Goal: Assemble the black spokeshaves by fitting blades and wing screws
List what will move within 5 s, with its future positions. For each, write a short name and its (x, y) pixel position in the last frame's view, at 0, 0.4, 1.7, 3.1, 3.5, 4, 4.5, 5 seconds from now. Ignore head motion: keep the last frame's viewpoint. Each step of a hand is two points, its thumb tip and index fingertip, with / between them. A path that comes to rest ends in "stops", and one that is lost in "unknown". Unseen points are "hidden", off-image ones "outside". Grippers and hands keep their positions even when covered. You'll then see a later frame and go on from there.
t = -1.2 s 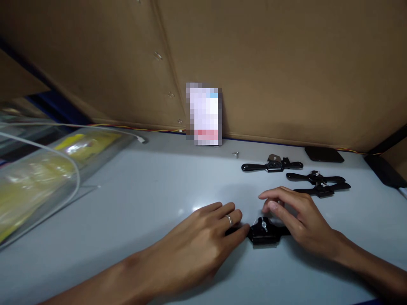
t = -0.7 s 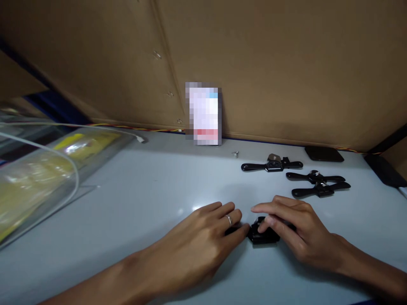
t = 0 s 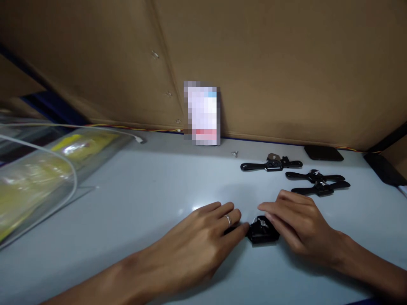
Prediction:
right hand: (270, 212)/(257, 214) (268, 204)/(261, 215) (267, 206)/(263, 218) (267, 207)/(262, 219) (268, 207)/(263, 219) (269, 210)/(257, 219) (281, 212)/(278, 225) (279, 216)/(280, 231)

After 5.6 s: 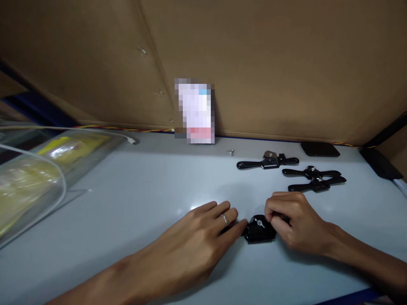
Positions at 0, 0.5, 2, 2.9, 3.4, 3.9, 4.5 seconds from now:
black spokeshave with blade: (259, 230) (259, 231) (258, 232) (256, 230) (256, 231) (254, 165) (254, 165)
left hand: (225, 231)/(244, 229) (224, 231)/(244, 229) (224, 233)/(245, 228) (223, 232)/(243, 228) (227, 231)/(247, 227) (238, 232)/(249, 221) (237, 226)/(243, 226)
right hand: (275, 214)/(275, 227) (273, 212)/(260, 224) (262, 223)/(267, 230) (254, 219)/(264, 226) (256, 216)/(264, 225) (292, 172)/(286, 170) (266, 169)/(264, 155)

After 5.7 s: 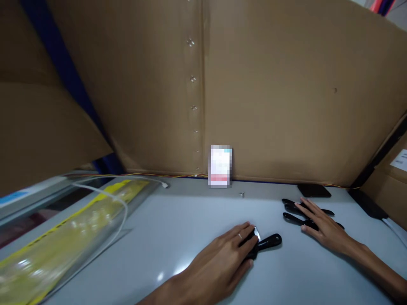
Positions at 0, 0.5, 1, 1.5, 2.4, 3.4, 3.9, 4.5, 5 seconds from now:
black spokeshave body: (254, 248) (259, 265) (259, 270) (260, 268) stops
left hand: (249, 259)/(262, 240) (262, 259)/(256, 252) (258, 264)/(257, 254) (261, 267)/(256, 256) (258, 267)/(255, 258) stops
right hand: (301, 227)/(296, 204) (280, 208)/(278, 192) (235, 170)/(233, 172) (229, 163)/(231, 160) (230, 161)/(229, 148) stops

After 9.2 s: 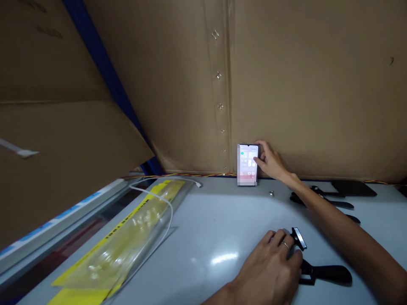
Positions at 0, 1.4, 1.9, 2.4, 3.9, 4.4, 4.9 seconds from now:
right hand: (256, 159)/(254, 145) (256, 159)/(254, 145) (255, 158)/(254, 144) (251, 179)/(252, 174) unknown

